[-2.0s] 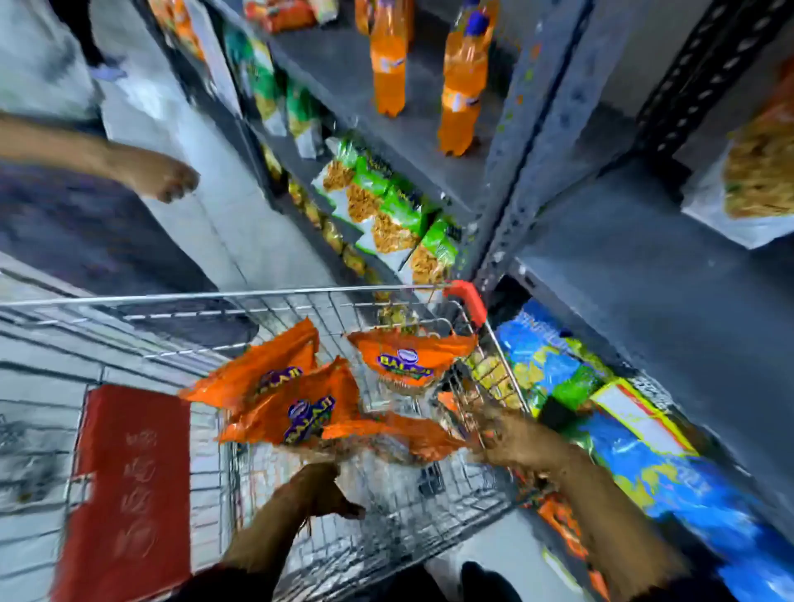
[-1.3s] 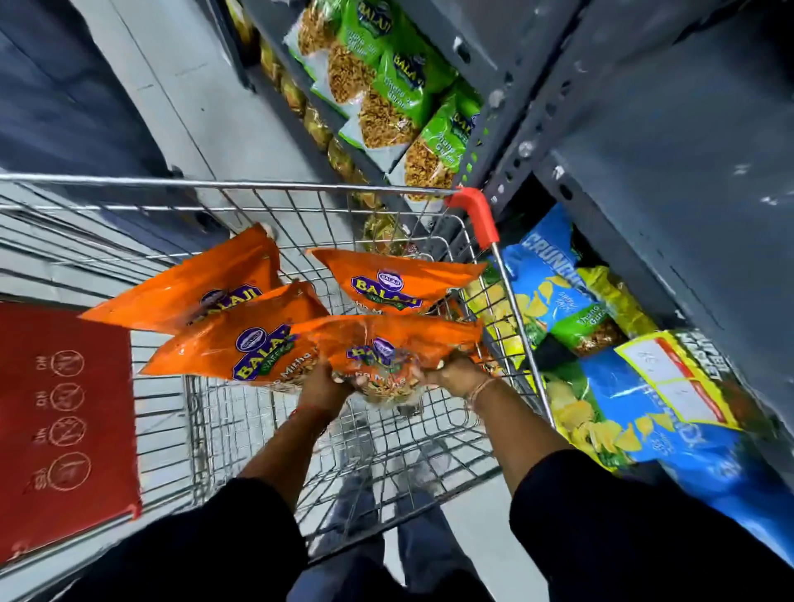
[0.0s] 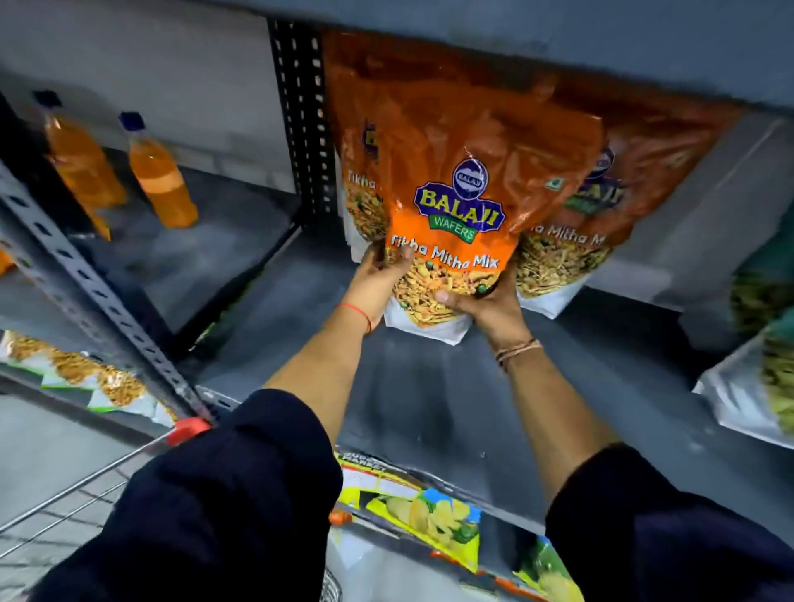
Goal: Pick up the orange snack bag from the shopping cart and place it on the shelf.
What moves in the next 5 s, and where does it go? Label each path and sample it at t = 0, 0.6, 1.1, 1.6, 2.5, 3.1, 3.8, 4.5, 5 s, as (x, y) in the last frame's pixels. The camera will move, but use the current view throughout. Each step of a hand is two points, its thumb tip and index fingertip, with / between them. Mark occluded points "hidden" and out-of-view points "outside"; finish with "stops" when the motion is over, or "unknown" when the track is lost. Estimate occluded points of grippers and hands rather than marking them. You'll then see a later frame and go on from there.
orange Balaji snack bag: (459, 211) (447, 223) stops
orange Balaji snack bag: (144, 554) (144, 554) (144, 554) (176, 522) (565, 329) (624, 268) hidden hidden (671, 171)
left hand: (422, 254)/(408, 241) (381, 362)/(339, 330) outside (178, 572)/(166, 555) (515, 460)/(462, 359) (558, 339)/(524, 302) outside outside outside/(167, 599)
right hand: (436, 300)/(481, 250) (402, 391)/(464, 337) outside/(228, 527) (210, 567)/(224, 511) (532, 470)/(556, 393) (578, 352)/(610, 318) outside/(132, 578) outside outside/(293, 517)

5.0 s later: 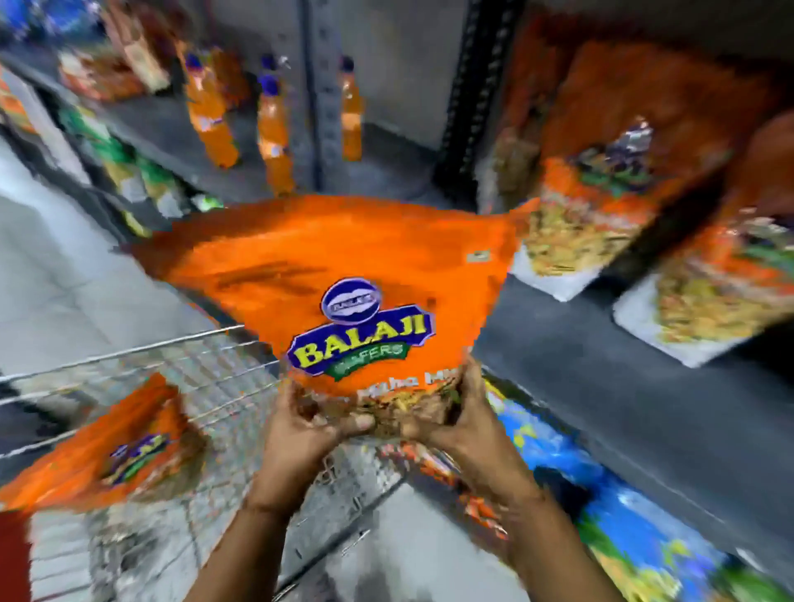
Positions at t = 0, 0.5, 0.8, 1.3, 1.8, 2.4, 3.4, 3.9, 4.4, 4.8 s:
orange Balaji snack bag: (608, 174) (608, 174) (608, 174) (608, 174) (608, 174) (608, 174) (608, 174) (608, 174) (574, 202) (508, 171)
orange Balaji snack bag: (360, 323) (764, 316) (763, 312) stops
orange Balaji snack bag: (118, 457) (118, 457) (118, 457) (118, 457) (145, 463) (318, 367) outside outside stops
left hand: (371, 441)/(340, 377) (672, 388)/(625, 316) (644, 381)/(601, 316) (236, 463)/(225, 490) (171, 501)/(148, 491) (288, 466)/(274, 415) outside (533, 279)/(539, 302) (486, 267)/(510, 234) (425, 253)/(449, 229)
right hand: (390, 437)/(426, 359) (693, 404)/(733, 377) (690, 405)/(761, 400) (264, 461)/(282, 395) (198, 456)/(199, 436) (295, 456)/(350, 392) outside (570, 381)/(595, 349) unknown

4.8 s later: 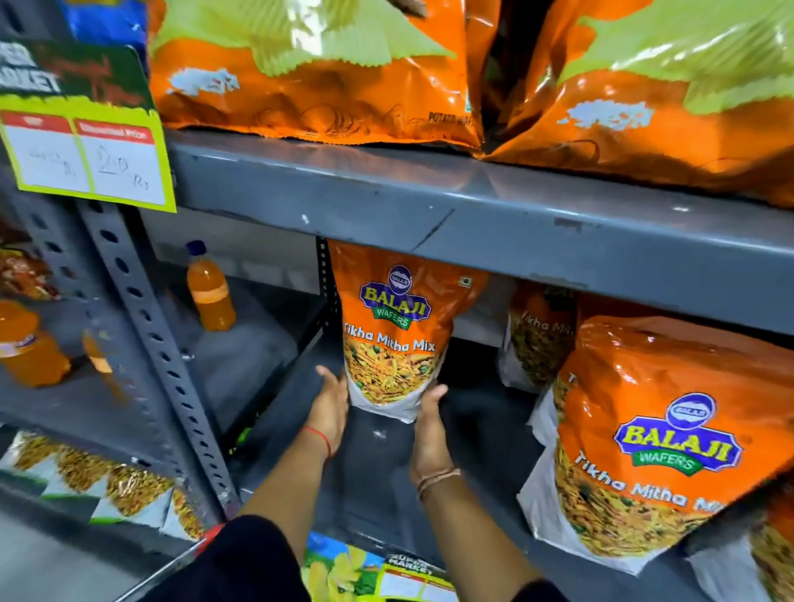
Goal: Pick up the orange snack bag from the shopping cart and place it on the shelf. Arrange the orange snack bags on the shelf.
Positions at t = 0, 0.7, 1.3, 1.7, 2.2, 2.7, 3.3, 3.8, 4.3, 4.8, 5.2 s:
orange Balaji snack bag: (395, 323) (423, 290) stops
orange Balaji snack bag: (561, 385) (561, 385) (561, 385) (561, 385) (561, 385) (624, 369) (570, 361) (604, 281) stops
orange Balaji snack bag: (664, 447) (664, 447) (517, 414) (361, 384) (333, 377) stops
orange Balaji snack bag: (757, 559) (757, 559) (757, 559) (757, 559) (757, 559) (757, 559) (757, 559) (757, 559) outside (729, 473) (574, 430)
left hand: (333, 417)/(352, 382) (568, 552)/(502, 462) (459, 507)/(425, 456) (330, 479)/(322, 442) (386, 528)/(354, 481) (573, 440)/(547, 398) (519, 434)/(503, 396) (525, 445)/(486, 408) outside/(717, 520) outside/(614, 520) (546, 564)/(510, 496)
right hand: (431, 379)/(414, 367) (610, 598)/(644, 580) (513, 531)/(521, 479) (373, 495)/(394, 463) (520, 479)/(563, 462) (596, 442)/(621, 411) (550, 445)/(574, 417) (573, 521)/(601, 475) outside outside/(723, 534) (564, 569)/(589, 486)

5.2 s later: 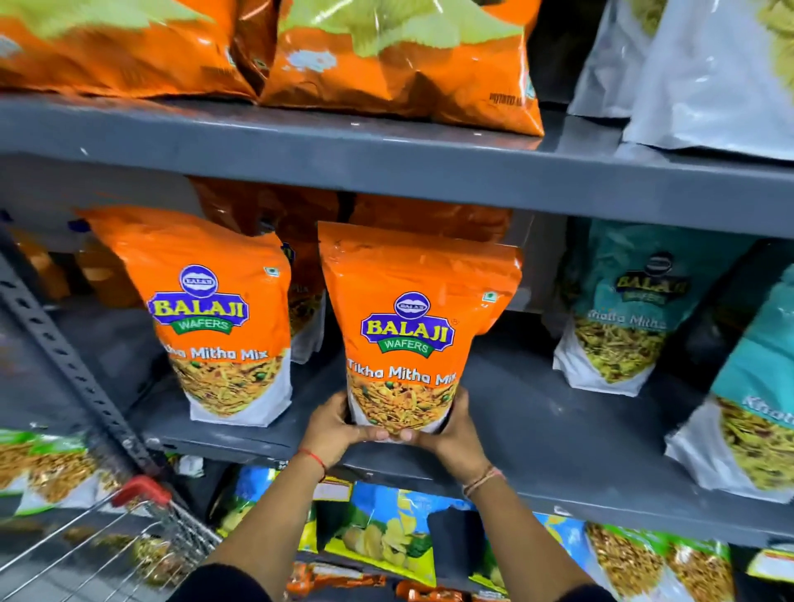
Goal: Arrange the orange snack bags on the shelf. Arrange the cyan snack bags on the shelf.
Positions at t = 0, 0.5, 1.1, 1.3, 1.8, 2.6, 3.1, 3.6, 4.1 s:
cyan Balaji snack bag: (754, 397) (754, 397) (754, 397) (754, 397) (754, 397) outside (746, 379) (702, 372) (661, 366)
left hand: (394, 439)/(375, 399) (343, 345)/(365, 340) (328, 333)/(332, 330) (325, 332)/(329, 330) (385, 413)/(361, 408) (756, 478)/(675, 418) (650, 470)/(606, 421) (653, 477)/(603, 417) outside
right hand: (401, 436)/(435, 381) (472, 341)/(470, 331) (479, 330)/(479, 332) (483, 330)/(482, 334) (512, 428)/(534, 409) (787, 495)/(772, 425) (662, 474)/(681, 426) (653, 480)/(677, 423) outside

